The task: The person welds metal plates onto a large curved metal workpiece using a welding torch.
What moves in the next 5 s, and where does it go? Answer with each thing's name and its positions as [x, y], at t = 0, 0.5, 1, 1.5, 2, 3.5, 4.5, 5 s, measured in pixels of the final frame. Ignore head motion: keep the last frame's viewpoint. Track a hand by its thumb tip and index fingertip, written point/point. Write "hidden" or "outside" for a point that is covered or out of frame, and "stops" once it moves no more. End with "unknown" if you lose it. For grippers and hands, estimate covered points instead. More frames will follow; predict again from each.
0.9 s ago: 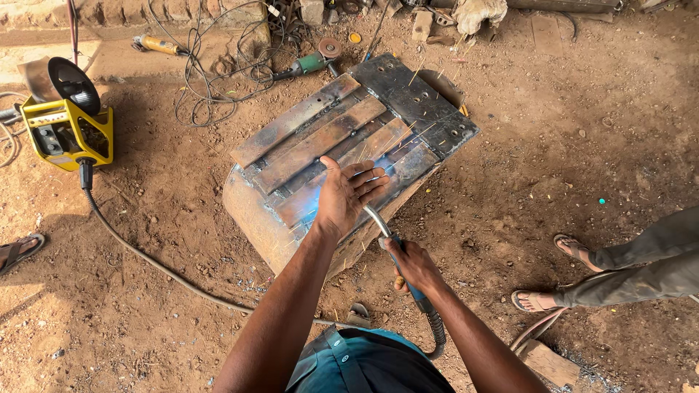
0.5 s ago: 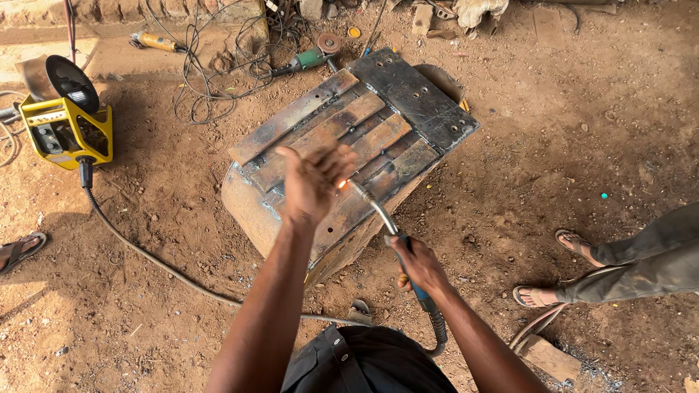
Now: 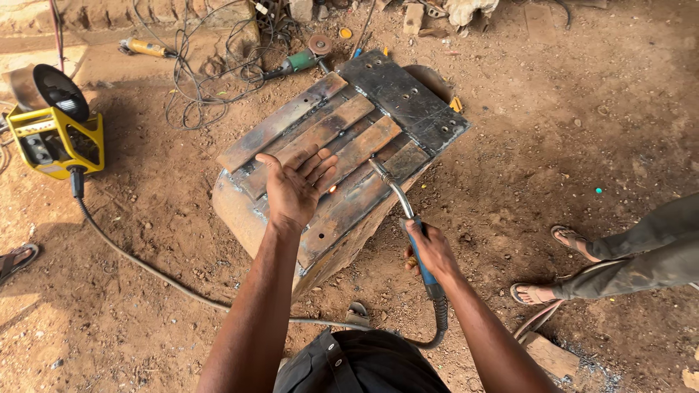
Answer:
left hand: [256, 156]/[315, 147] [283, 136]/[342, 132] [344, 145]/[398, 155] [339, 147]/[390, 155] [341, 148]/[391, 156] [316, 138]/[372, 141] [344, 143]/[395, 153] [344, 142]/[394, 152]

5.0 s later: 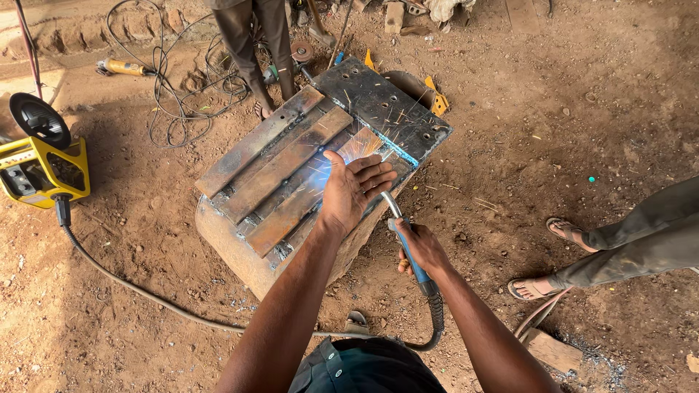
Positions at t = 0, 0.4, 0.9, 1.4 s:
blue-handled welding torch: [407, 245] [409, 243] [422, 261] [398, 325]
left hand: [325, 153]/[379, 158] [303, 166]/[361, 168] [242, 321]/[236, 324] [258, 255]/[258, 270]
right hand: [400, 220]/[398, 233] [404, 219]/[399, 233] [423, 241]/[415, 248] [398, 308]/[392, 303]

